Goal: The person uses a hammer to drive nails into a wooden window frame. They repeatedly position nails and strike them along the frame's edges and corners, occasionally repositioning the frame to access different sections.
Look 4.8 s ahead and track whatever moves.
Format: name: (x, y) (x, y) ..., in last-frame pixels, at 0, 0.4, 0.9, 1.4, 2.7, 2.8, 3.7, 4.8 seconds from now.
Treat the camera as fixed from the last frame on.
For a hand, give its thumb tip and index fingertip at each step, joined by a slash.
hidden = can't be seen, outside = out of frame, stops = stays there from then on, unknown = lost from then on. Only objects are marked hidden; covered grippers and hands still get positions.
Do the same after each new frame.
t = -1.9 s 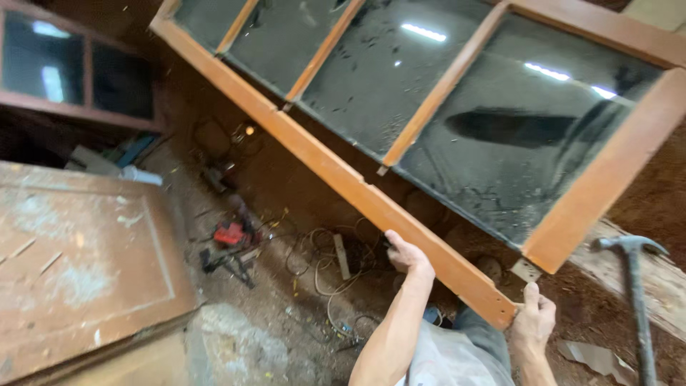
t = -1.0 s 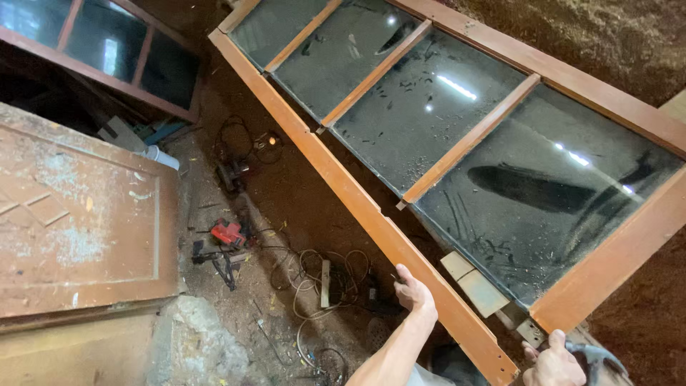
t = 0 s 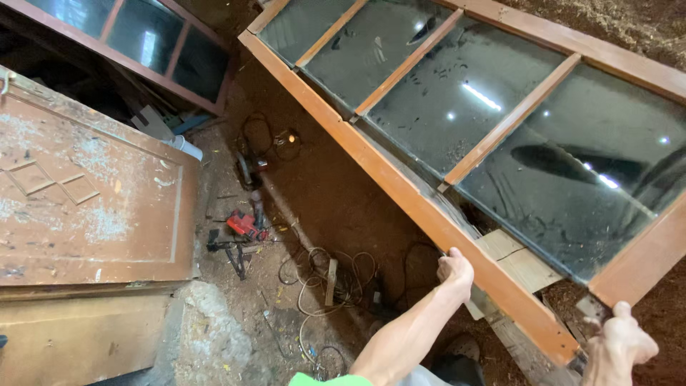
orange wooden window frame with glass panes: (450, 102) (444, 111) (431, 104) (431, 104) (431, 104) (431, 104) (276, 79) (276, 79)
claw hammer: (666, 329) (666, 329) outside outside (204, 117) (204, 102) (192, 40) (187, 39)
left hand: (450, 247)/(454, 261) (449, 248)/(458, 273) (412, 306)/(417, 307) (342, 305)/(347, 304) (226, 191)/(232, 195) (220, 172)/(226, 177) (215, 83)/(223, 91) (221, 89)/(229, 96)
right hand: (621, 314)/(613, 318) (623, 312)/(614, 322) outside outside (247, 152)/(252, 144) (245, 137)/(250, 129) (226, 77)/(233, 76) (223, 80)/(225, 75)

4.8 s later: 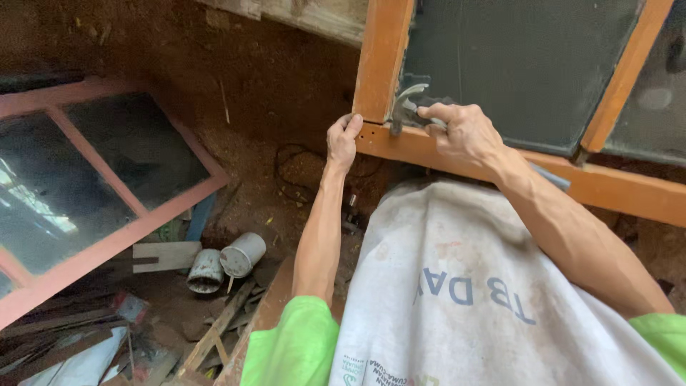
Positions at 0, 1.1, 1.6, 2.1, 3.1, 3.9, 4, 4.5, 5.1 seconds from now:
orange wooden window frame with glass panes: (590, 80) (575, 83) (554, 73) (554, 69) (586, 78) (623, 64) (656, 62) outside (592, 83)
claw hammer: (423, 116) (420, 114) (420, 114) (418, 114) (431, 102) (425, 106) (429, 116) (476, 139) (472, 132)
left hand: (358, 114)/(364, 113) (366, 117)/(370, 110) (369, 119)/(368, 111) (368, 119)/(370, 110) (366, 126)/(368, 116) (352, 123)/(354, 117) (348, 120)/(349, 113) (336, 99)/(343, 102) (352, 102)/(365, 104)
right hand: (432, 124)/(423, 106) (428, 127)/(421, 110) (434, 128)/(425, 111) (432, 133)/(422, 114) (433, 122)/(423, 105) (430, 125)/(423, 108) (430, 131)/(426, 112) (473, 156)/(475, 134) (477, 149)/(476, 135)

